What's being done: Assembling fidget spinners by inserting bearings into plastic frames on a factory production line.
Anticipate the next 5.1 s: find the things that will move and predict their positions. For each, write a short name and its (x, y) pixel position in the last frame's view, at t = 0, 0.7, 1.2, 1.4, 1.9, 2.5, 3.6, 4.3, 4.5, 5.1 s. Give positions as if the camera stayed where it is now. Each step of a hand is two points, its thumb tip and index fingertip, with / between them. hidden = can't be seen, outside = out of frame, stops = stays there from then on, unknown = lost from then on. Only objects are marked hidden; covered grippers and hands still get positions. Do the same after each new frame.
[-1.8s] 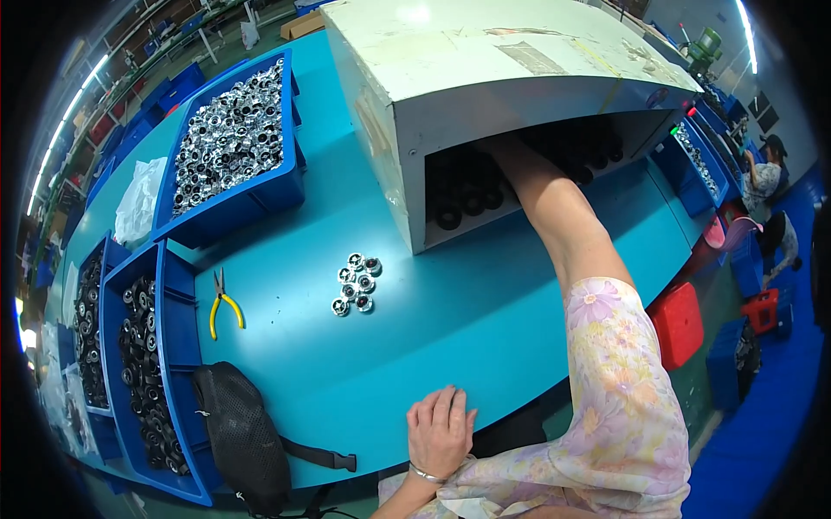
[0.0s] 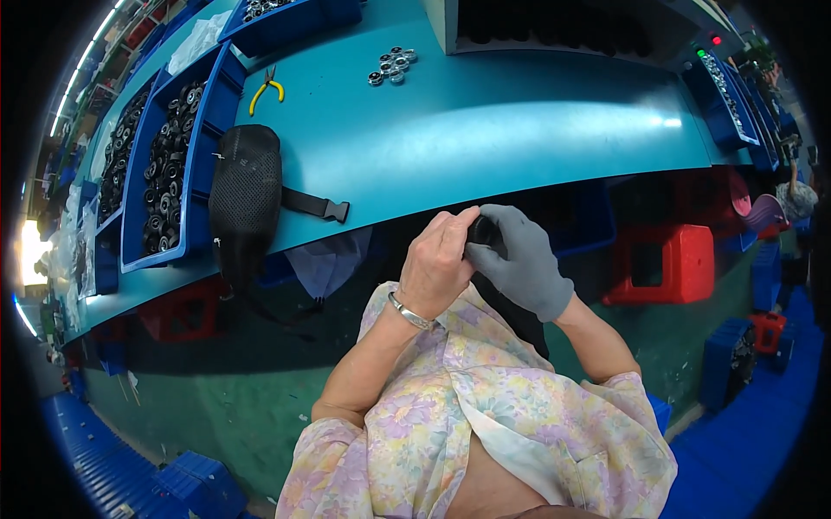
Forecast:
black rubber tire: (483, 231) (474, 246) (470, 247) (466, 244) (442, 247) (442, 243) (360, 208) (397, 212) (409, 212) (439, 226)
chrome wheel hub: (375, 79) (375, 79) (375, 79) (375, 79) (375, 79) (375, 79) (386, 99) (404, 197) (412, 210) (447, 228)
left hand: (476, 245)/(477, 209) (493, 270)/(476, 221) (487, 273)/(468, 222) (480, 268)/(461, 219) (421, 246)/(459, 232) (421, 241)/(458, 228) (343, 213)/(366, 189) (389, 220)/(399, 195) (408, 221)/(412, 194) (450, 239)/(443, 211)
right hand: (474, 248)/(481, 216) (486, 244)/(458, 249) (485, 234)/(457, 247) (478, 234)/(453, 242) (445, 278)/(452, 217) (455, 262)/(448, 215) (412, 115)/(397, 111) (422, 207)/(407, 186) (429, 224)/(415, 202) (454, 247)/(449, 218)

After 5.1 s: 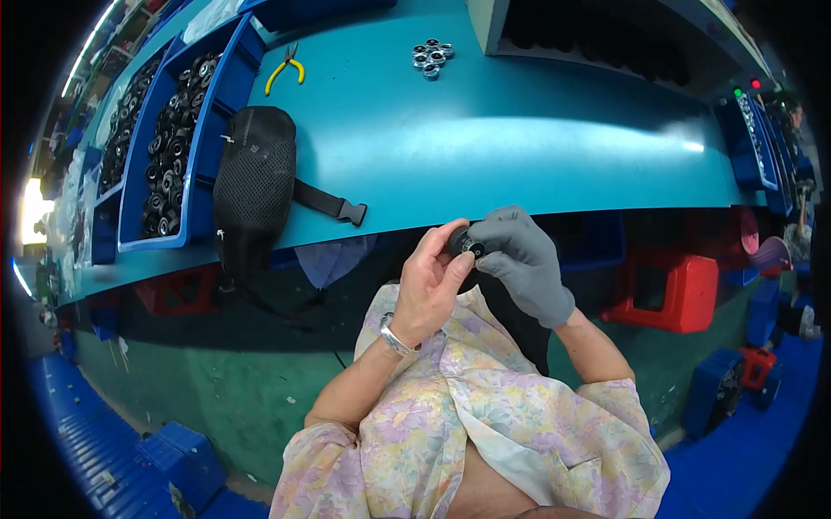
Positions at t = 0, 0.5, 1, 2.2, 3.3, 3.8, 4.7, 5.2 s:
black rubber tire: (462, 243) (482, 266) (469, 258) (467, 284) (451, 303) (457, 307) (461, 309) (467, 309)
chrome wheel hub: (471, 248) (487, 276) hidden (470, 293) (454, 313) (460, 314) (466, 310) (472, 310)
left hand: (473, 258)/(468, 226) (469, 286)/(476, 241) (451, 268)/(454, 247) (457, 293)/(451, 279) (441, 306)/(437, 303) (448, 310)/(448, 303) (454, 307)/(457, 307) (469, 327)/(470, 288)
right hand: (475, 267)/(475, 237) (477, 283)/(488, 257) (464, 259)/(467, 252) (468, 287)/(469, 277) (461, 306)/(458, 290) (466, 310)/(461, 293) (447, 334)/(458, 296) (489, 292)/(458, 291)

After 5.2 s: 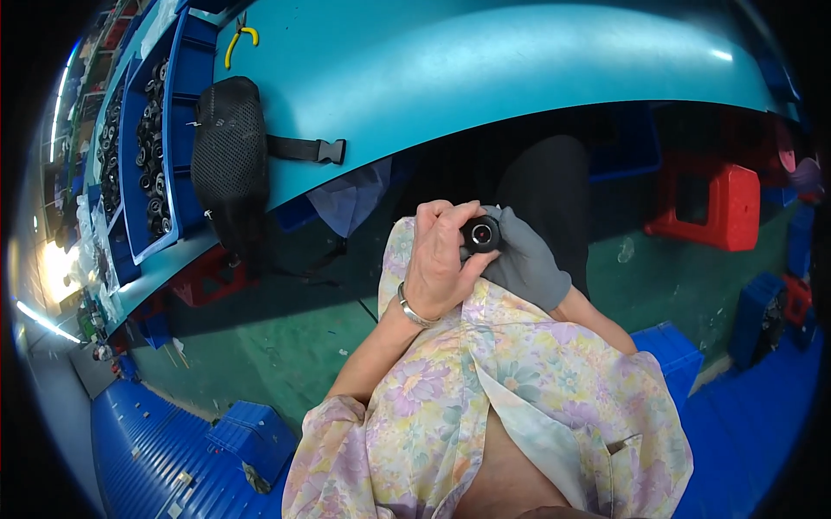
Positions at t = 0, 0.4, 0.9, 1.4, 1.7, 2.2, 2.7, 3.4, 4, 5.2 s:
black rubber tire: hidden hidden hidden hidden hidden hidden hidden hidden (507, 25) (357, 117)
left hand: (488, 254)/(479, 208) (503, 262)/(486, 219) (485, 247)/(476, 221) (474, 255)/(475, 230) (218, 181)/(177, 174) (473, 118)/(453, 80) (475, 109)/(458, 75) (472, 115)/(457, 82) (487, 77)/(447, 35) (332, 119)/(361, 86)
right hand: (504, 211)/(468, 214) (502, 212)/(466, 232) (475, 253)/(479, 220) (491, 248)/(481, 222) (510, 216)/(496, 190) (517, 128)/(514, 118) outside unknown

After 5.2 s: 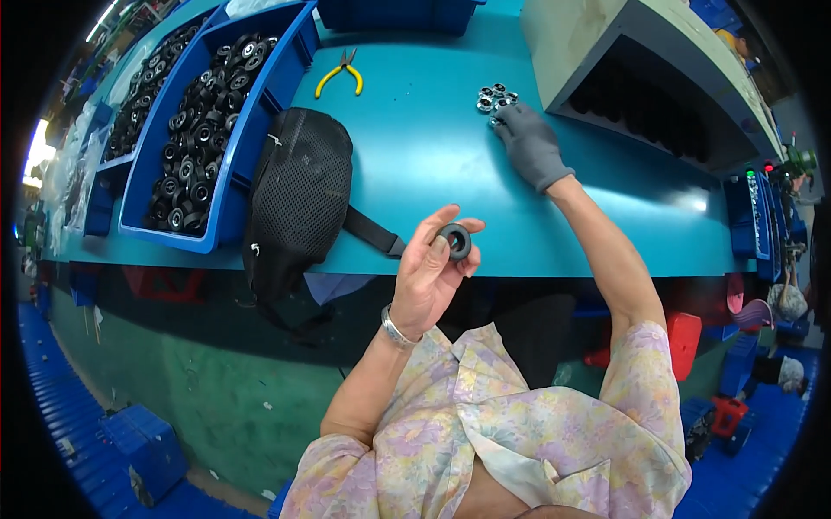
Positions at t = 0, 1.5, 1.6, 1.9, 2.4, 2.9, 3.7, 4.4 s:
black rubber tire: (453, 241) (529, 280) (529, 283) (522, 295) (510, 297) (511, 305) (506, 321) (498, 328)
chrome wheel hub: (496, 121) (541, 290) (542, 292) (526, 302) (519, 309) (512, 315) (505, 330) (499, 337)
left hand: (438, 236)/(460, 213) (532, 291)/(529, 265) (534, 295)/(531, 269) (515, 308)/(521, 279) (502, 302)/(510, 285) (503, 307)/(509, 291) (494, 324)/(496, 313) (490, 331)/(490, 326)
right hand: (499, 129)/(500, 120) (540, 291)/(543, 279) (539, 294)/(543, 280) (527, 299)/(524, 284) (511, 296)/(518, 291) (516, 313)/(517, 300) (509, 331)/(515, 309) (503, 336)/(507, 314)

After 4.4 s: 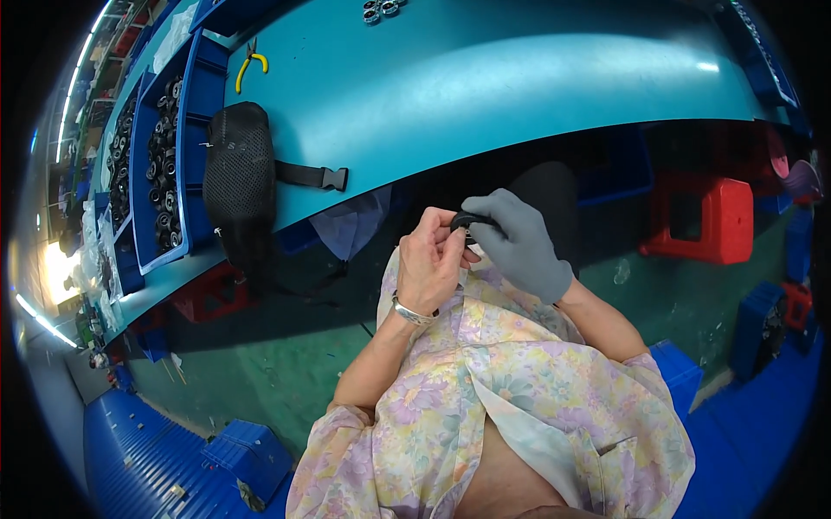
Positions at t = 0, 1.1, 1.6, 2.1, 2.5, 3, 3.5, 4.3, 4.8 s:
black rubber tire: (470, 223) (474, 230) (478, 242) (144, 196) hidden hidden hidden hidden hidden
chrome wheel hub: (469, 232) (474, 229) (478, 242) (143, 195) hidden hidden hidden hidden hidden
left hand: (462, 229)/(464, 224) (480, 250)/(465, 210) (495, 266)/(473, 225) (179, 192)/(134, 191) (412, 333)/(411, 110) outside outside (578, 459)/(630, 482) (456, 154)/(447, 109)
right hand: (478, 231)/(470, 204) (494, 216)/(461, 216) (509, 212)/(459, 240) (510, 209)/(464, 227) (493, 222)/(460, 237) (497, 238)/(467, 251) (502, 244)/(476, 255) (509, 245)/(488, 249) outside

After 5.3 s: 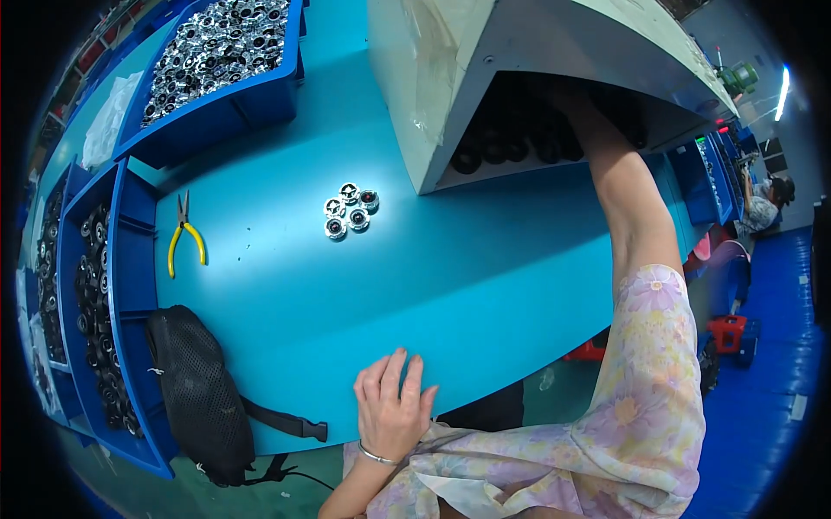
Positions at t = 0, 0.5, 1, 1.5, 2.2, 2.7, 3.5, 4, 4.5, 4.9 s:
black rubber tire: hidden (549, 107) (457, 404) (457, 442) (436, 439) (436, 443) (430, 432) (380, 415) (361, 389) (394, 393)
chrome wheel hub: (357, 219) (357, 219) (357, 219) (357, 219) (357, 219) (357, 219) (357, 219) (357, 219) (380, 239) (402, 417)
left hand: (431, 390)/(417, 362) (424, 384)/(416, 360) (478, 420)/(457, 385) (468, 450)/(459, 433) (439, 447)/(431, 439) (439, 452)/(432, 438) (415, 442)/(412, 429) (401, 419)/(370, 408) (385, 404)/(353, 371) (411, 408)/(384, 373)
right hand: (523, 69)/(527, 52) (546, 98)/(543, 86) (473, 397)/(457, 397) (466, 435)/(445, 442) (455, 439)/(447, 417) (440, 452)/(432, 428) (425, 446)/(424, 418) (401, 354)/(391, 329) (390, 250)/(390, 232) (415, 407)/(405, 397)

